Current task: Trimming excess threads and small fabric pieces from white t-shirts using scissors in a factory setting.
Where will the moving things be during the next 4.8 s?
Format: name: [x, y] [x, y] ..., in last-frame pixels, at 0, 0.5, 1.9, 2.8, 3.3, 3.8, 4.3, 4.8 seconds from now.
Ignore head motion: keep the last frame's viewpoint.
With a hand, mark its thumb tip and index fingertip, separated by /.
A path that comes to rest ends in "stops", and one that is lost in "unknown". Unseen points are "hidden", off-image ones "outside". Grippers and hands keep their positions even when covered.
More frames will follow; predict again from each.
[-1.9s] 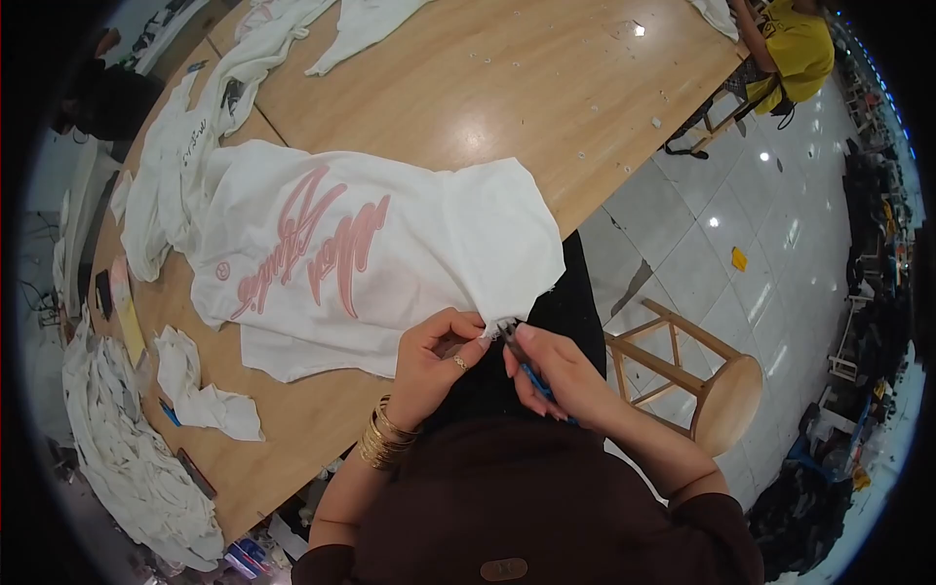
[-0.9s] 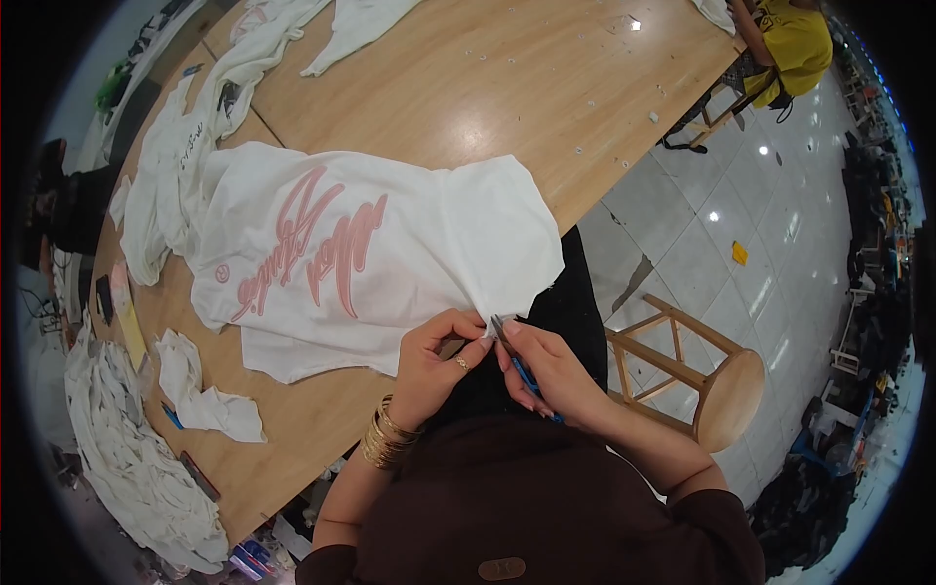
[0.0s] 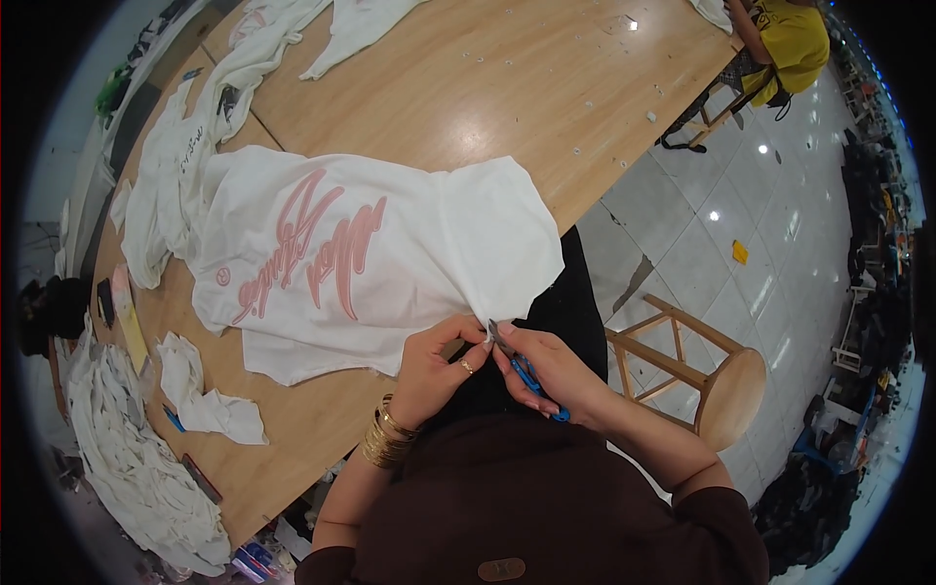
blue-handled thread snips: [524, 369] [520, 366] [550, 304] [548, 325] [556, 310] [535, 359] [532, 355] [532, 375]
left hand: [485, 347]/[479, 342] [483, 349]/[478, 346] [483, 322]/[482, 319] [497, 327]/[493, 324] [486, 339]/[482, 332] stops
right hand: [509, 321]/[506, 369] [505, 322]/[508, 368] [517, 307]/[528, 296] [513, 330]/[524, 314] [525, 315]/[541, 301] [515, 355]/[522, 367] [516, 350]/[522, 368] [514, 330]/[513, 375]

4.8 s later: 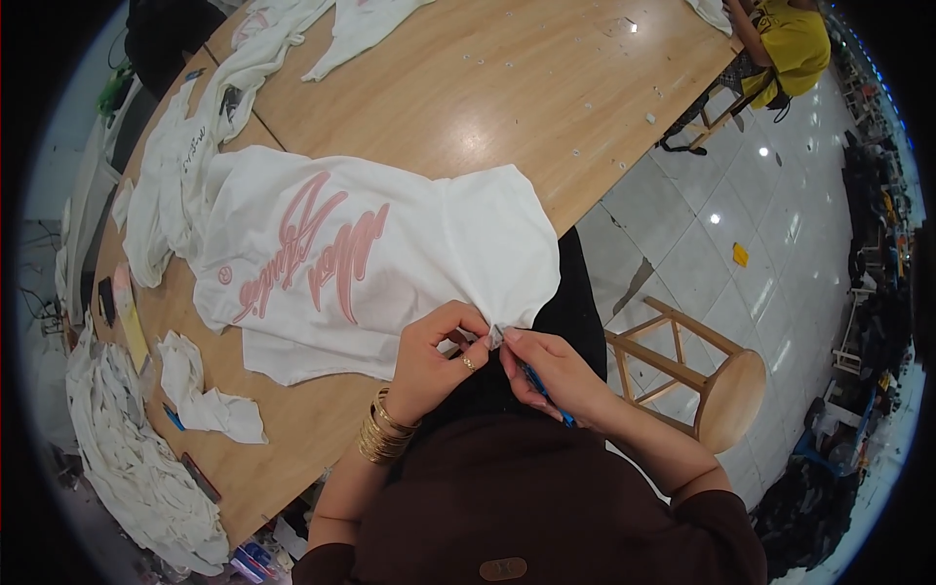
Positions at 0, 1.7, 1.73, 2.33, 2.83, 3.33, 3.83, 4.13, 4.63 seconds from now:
white t-shirt with pink lettering: [371, 266] [372, 267] [372, 267] [373, 266] [373, 266] [370, 270] [349, 277] [350, 275] [360, 272]
blue-handled thread snips: [531, 374] [531, 377] [531, 377] [532, 379] [525, 377] [530, 332] [518, 314] [522, 319] [524, 326]
left hand: [486, 344]/[482, 335] [485, 343]/[483, 336] [485, 344]/[483, 335] [483, 346]/[477, 336] [482, 344]/[475, 336] [460, 343]/[455, 334] [428, 315]/[427, 299] [446, 323]/[444, 308] [464, 335]/[455, 324]
right hand: [514, 329]/[512, 374] [518, 331]/[518, 388] [518, 331]/[518, 388] [513, 333]/[518, 386] [511, 330]/[513, 384] [499, 335]/[505, 306] [483, 309]/[476, 288] [485, 316]/[481, 296] [490, 324]/[490, 308]

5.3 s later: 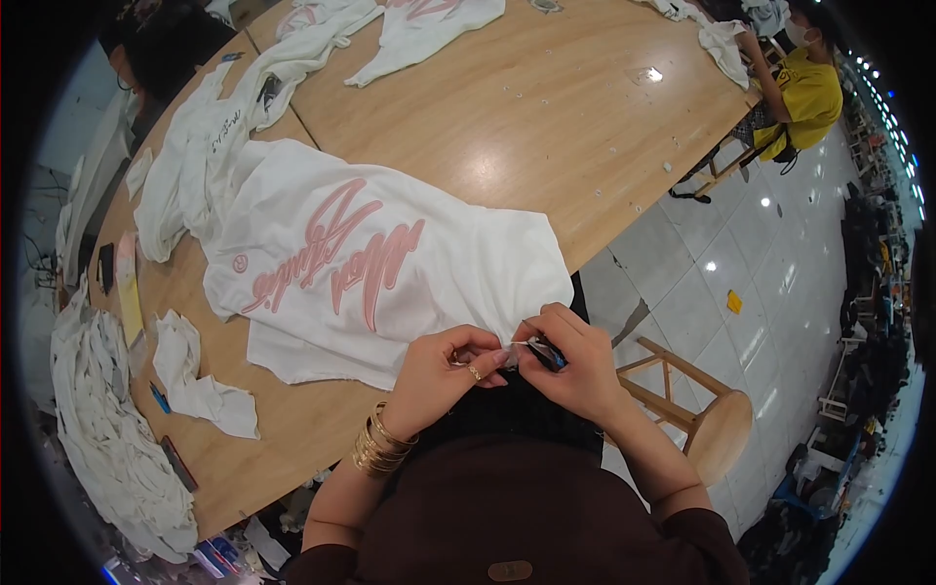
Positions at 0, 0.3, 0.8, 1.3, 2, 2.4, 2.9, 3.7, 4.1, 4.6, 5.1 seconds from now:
blue-handled thread snips: [550, 352] [548, 350] [560, 343] [540, 386] [534, 387] [529, 380] [533, 375] [566, 330] [553, 358] [611, 296] [541, 329]
left hand: [497, 356]/[497, 350] [503, 356]/[497, 347] [498, 364]/[493, 364] [492, 365]/[489, 364] [486, 368]/[481, 367] [485, 367]/[483, 364] [486, 364]/[486, 362] [479, 368]/[478, 366] [476, 368]/[475, 366] [458, 364]/[456, 359] [470, 358]/[469, 355]
right hand: [527, 350]/[529, 337] [523, 352]/[524, 338] [530, 343]/[535, 329] [523, 392]/[533, 389] [516, 386]/[520, 388] [510, 378]/[516, 384] [507, 376]/[532, 374] [530, 327]/[541, 320] [518, 361]/[531, 349] [566, 297]/[579, 301] [507, 331]/[506, 337]

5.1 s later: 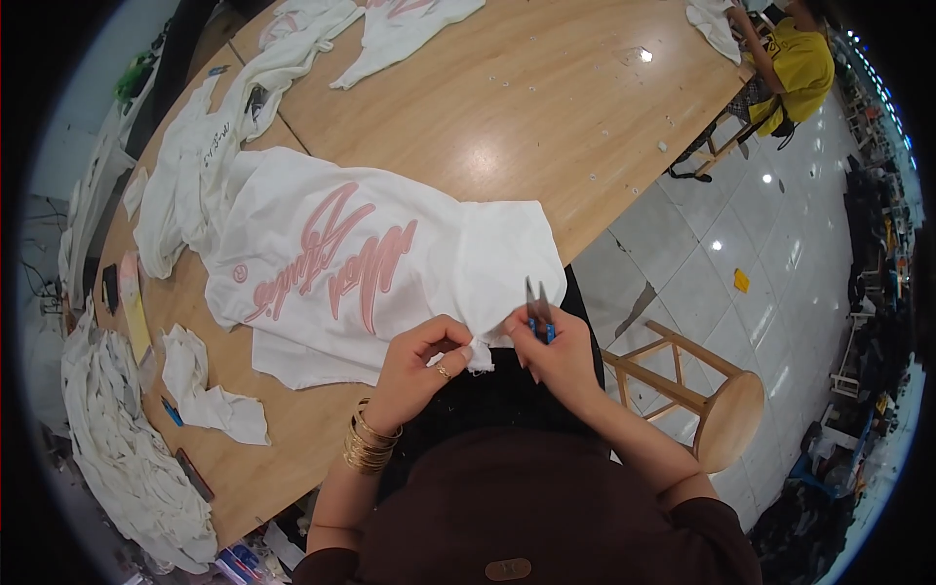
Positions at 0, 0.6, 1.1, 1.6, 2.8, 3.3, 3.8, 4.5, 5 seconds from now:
blue-handled thread snips: [541, 320] [546, 317] [549, 313] [535, 379] [535, 379] [532, 378] [535, 376] [532, 389] [534, 378]
left hand: [470, 353]/[469, 350] [474, 353]/[471, 347] [495, 358]/[487, 352] stops
right hand: [506, 324]/[507, 330] [515, 313]/[538, 323] [514, 315]/[536, 324] [518, 381]/[520, 386] [519, 379]/[516, 378] [520, 374]/[523, 377] [518, 358]/[524, 365] [532, 355]/[522, 396] [517, 364]/[522, 380]

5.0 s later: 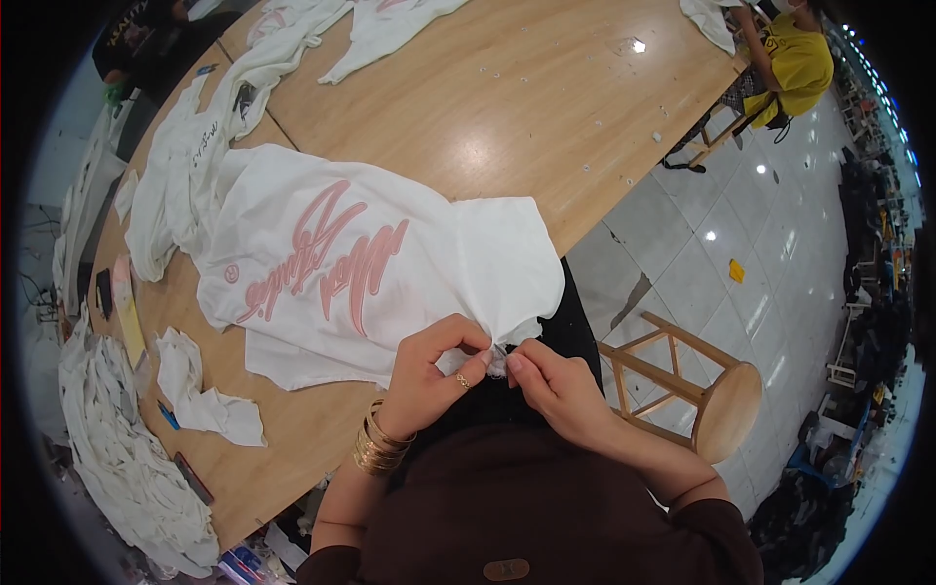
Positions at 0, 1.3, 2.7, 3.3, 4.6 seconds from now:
right hand: [512, 360]/[517, 375] [520, 356]/[523, 393] [522, 357]/[527, 397] [518, 359]/[528, 370] [513, 353]/[519, 380]

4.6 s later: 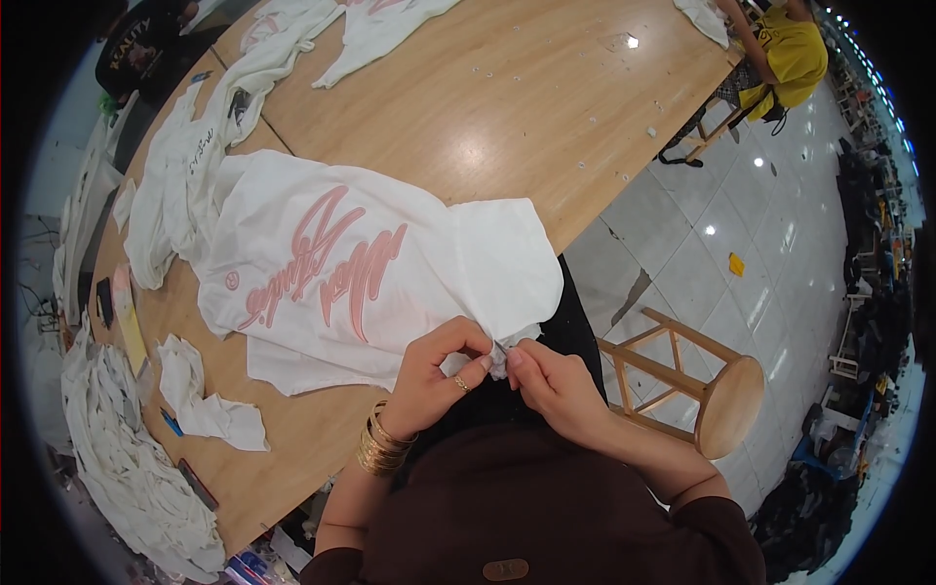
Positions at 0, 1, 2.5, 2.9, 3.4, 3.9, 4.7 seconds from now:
blue-handled thread snips: [526, 371] [538, 340] [548, 332] [537, 361] [536, 372] [542, 376] [536, 392]
right hand: [512, 352]/[519, 379] [506, 347]/[512, 341] [521, 344]/[529, 333] [522, 364]/[530, 354] [520, 371]/[526, 382] [536, 336]/[529, 375] [533, 356]/[523, 395]

